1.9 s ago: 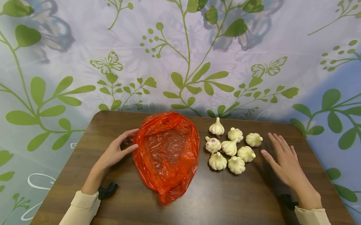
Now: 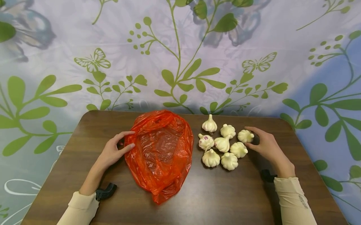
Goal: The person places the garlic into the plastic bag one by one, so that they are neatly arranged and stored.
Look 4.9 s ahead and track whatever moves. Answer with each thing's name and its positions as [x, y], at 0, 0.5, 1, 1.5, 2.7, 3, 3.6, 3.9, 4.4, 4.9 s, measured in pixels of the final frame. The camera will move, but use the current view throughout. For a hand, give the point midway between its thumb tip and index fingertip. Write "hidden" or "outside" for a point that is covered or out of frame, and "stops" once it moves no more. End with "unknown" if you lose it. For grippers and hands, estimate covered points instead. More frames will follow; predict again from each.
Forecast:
white garlic bulb: [245, 136] [246, 137] [250, 133] [247, 128] [214, 123] [204, 123] [185, 123] [176, 123] [163, 126] [154, 129]
right hand: [248, 136] [249, 137] [253, 134] [250, 129] [218, 123] [208, 123] [189, 124] [179, 123] [166, 126] [157, 129]

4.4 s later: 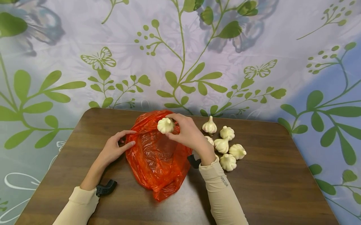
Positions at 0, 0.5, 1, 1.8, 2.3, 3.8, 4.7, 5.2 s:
white garlic bulb: [165, 126] [157, 128] [152, 129] [148, 137] stops
right hand: [168, 126] [159, 129] [154, 131] [150, 137] [150, 139] [168, 135] [184, 137] [193, 137]

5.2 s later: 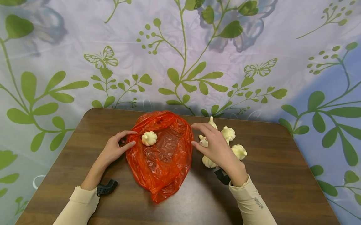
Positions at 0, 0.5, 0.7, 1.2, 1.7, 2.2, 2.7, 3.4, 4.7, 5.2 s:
white garlic bulb: [239, 152] [239, 152] [239, 152] [239, 152] [239, 152] [239, 152] [239, 152] [239, 152] [242, 145] [240, 141]
right hand: [194, 135] [204, 130] [209, 130] [226, 131] [241, 136] [249, 139] [250, 147] [240, 152] [245, 147] [242, 143]

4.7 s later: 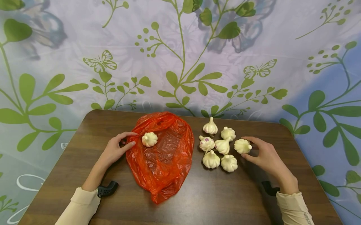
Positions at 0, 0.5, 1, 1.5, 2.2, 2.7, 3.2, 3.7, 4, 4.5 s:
white garlic bulb: [243, 146] [240, 142] [238, 138] [234, 135] [225, 132] [214, 130] [204, 130] [185, 133] [176, 136] [162, 144]
right hand: [245, 147] [243, 143] [240, 140] [237, 136] [227, 134] [216, 130] [205, 132] [188, 135] [178, 137] [164, 145]

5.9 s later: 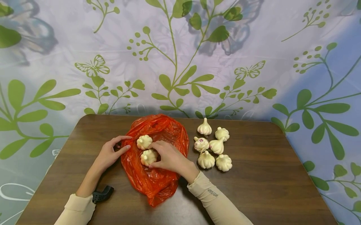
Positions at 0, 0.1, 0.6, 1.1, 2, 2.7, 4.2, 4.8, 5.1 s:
right hand: [151, 158] [151, 158] [154, 156] [158, 151] [183, 149] [203, 150] [228, 160] [225, 163] [225, 164]

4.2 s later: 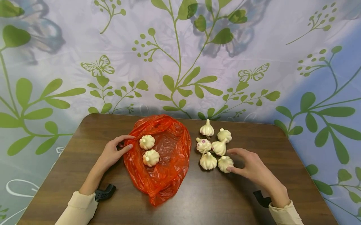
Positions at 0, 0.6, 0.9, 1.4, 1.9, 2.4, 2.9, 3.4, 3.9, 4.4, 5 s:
white garlic bulb: [226, 164] [226, 164] [225, 166] [226, 165] [230, 159] [227, 153] [217, 149] [206, 147] [191, 150] [177, 157] [165, 166]
right hand: [230, 161] [228, 164] [227, 166] [228, 164] [231, 159] [230, 153] [220, 149] [209, 147] [192, 151] [178, 157] [165, 167]

